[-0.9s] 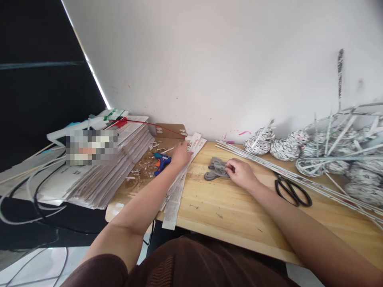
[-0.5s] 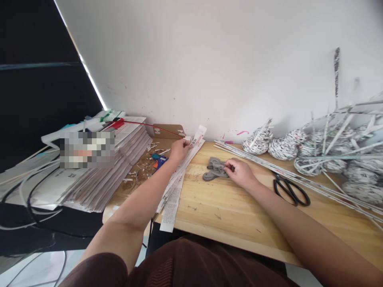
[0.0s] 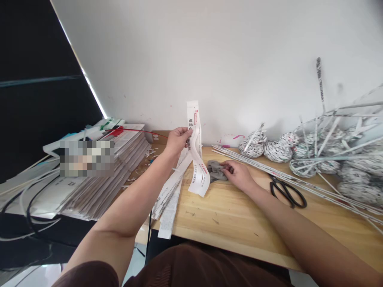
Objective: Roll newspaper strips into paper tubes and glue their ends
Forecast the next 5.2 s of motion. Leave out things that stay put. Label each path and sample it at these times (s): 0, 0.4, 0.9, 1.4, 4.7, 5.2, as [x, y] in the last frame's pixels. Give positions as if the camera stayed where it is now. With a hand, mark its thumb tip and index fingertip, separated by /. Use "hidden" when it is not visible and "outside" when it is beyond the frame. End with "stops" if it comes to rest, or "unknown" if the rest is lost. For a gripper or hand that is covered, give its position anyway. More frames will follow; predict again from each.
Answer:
long newspaper strip with bold Chinese characters: [196, 151] [208, 168] [214, 169] [204, 175] [166, 219] [165, 219]
left hand: [194, 130]/[191, 133] [209, 147]/[205, 149] [202, 150]/[198, 155] [176, 154]/[174, 159] unknown
right hand: [223, 169]/[221, 166] [213, 176]/[211, 176] [220, 168]/[222, 169] [221, 169]/[225, 168] [213, 184]/[215, 184] [193, 223]/[183, 201]

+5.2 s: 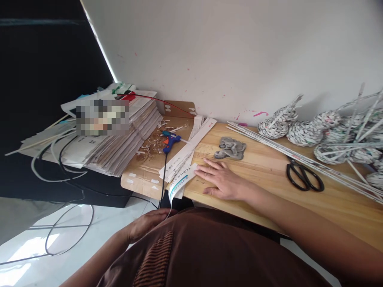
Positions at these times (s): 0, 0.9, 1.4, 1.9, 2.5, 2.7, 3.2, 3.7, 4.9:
long newspaper strip with bold Chinese characters: [178, 183] [190, 191] [205, 192] [205, 180] [201, 181] [202, 179] [204, 173] [203, 172] [201, 180]
crumpled gray cloth: [231, 149] [231, 149] [231, 149] [231, 149] [231, 149] [231, 149] [231, 149] [231, 149] [230, 134]
left hand: [167, 216]/[176, 215] [184, 200]/[188, 202] [188, 203]/[193, 204] [179, 193]/[180, 200] [202, 117]/[207, 129] [216, 124]/[216, 129] [231, 131]/[228, 134] [226, 131]/[229, 135] [231, 138]/[234, 143]
right hand: [204, 190]/[195, 170] [206, 189]/[198, 169] [218, 183]/[205, 177] [222, 155]/[225, 161] [227, 151]/[231, 158] [228, 150]/[230, 157] [233, 145]/[233, 147] [231, 150]/[228, 152] [232, 140]/[229, 141]

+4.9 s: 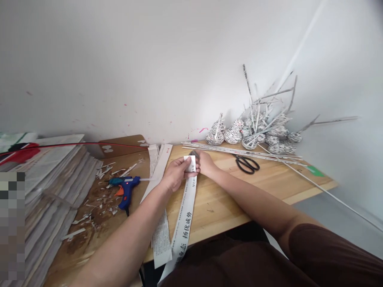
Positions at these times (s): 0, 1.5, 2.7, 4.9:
long newspaper strip with bold Chinese characters: [186, 215] [183, 214] [183, 212] [174, 222]
left hand: [193, 157]/[197, 160] [194, 159]/[189, 164] [191, 155]/[195, 155] [213, 193]/[202, 143]
right hand: [193, 157]/[191, 159] [191, 152]/[192, 158] [193, 151]/[196, 153] [173, 174]/[188, 152]

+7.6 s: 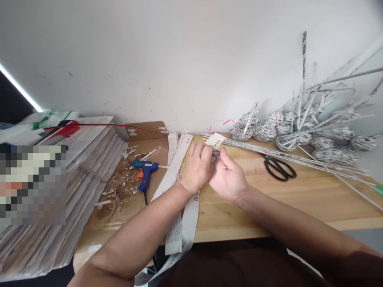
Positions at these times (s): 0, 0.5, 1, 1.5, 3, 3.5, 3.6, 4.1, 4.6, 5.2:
long newspaper strip with bold Chinese characters: [190, 222] [190, 225] [192, 217] [191, 212] [188, 213] [188, 213] [189, 213] [204, 215] [209, 216] [193, 216]
crumpled gray cloth: [215, 155] [227, 170] [217, 165] [212, 177] [216, 149] stops
left hand: [210, 157]/[215, 153] [230, 170]/[230, 166] [220, 161]/[220, 156] [198, 139]/[201, 150] [200, 142]/[199, 145] [204, 143]/[202, 144] [204, 142]/[203, 144] [205, 141]/[207, 142] [198, 138]/[201, 139] [202, 144]/[205, 145]
right hand: [222, 146]/[203, 145] [235, 139]/[210, 146] [217, 142]/[209, 150] [204, 164]/[199, 166] unknown

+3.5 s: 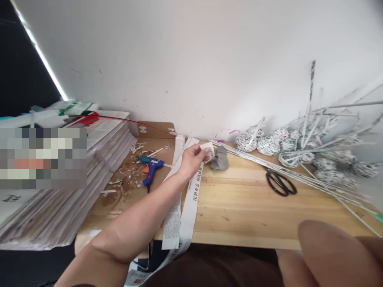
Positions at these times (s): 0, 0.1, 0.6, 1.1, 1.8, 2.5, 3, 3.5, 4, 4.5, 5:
long newspaper strip with bold Chinese characters: [189, 212] [190, 212] [205, 216] [210, 217] [195, 215] [203, 219] [204, 210] stops
left hand: [212, 148]/[210, 148] [212, 147]/[210, 149] [213, 146]/[215, 148] [207, 143]/[209, 144] [210, 149]/[212, 150] [212, 151]/[215, 153] [223, 160]/[225, 164] [224, 160]/[225, 166] [224, 161]/[224, 169] stops

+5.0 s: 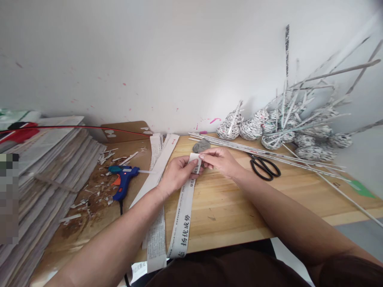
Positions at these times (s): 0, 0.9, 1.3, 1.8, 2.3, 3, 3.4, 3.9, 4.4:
crumpled gray cloth: [201, 147] [202, 152] [203, 157] [202, 152] [197, 149] [194, 149] stops
right hand: [199, 156]/[197, 160] [200, 155]/[198, 148] [201, 151]/[207, 158] [202, 159]/[199, 155] [203, 148]/[201, 146] [199, 156]/[199, 162] [200, 155]/[203, 164] [198, 155]/[202, 161] [199, 159]/[200, 164]

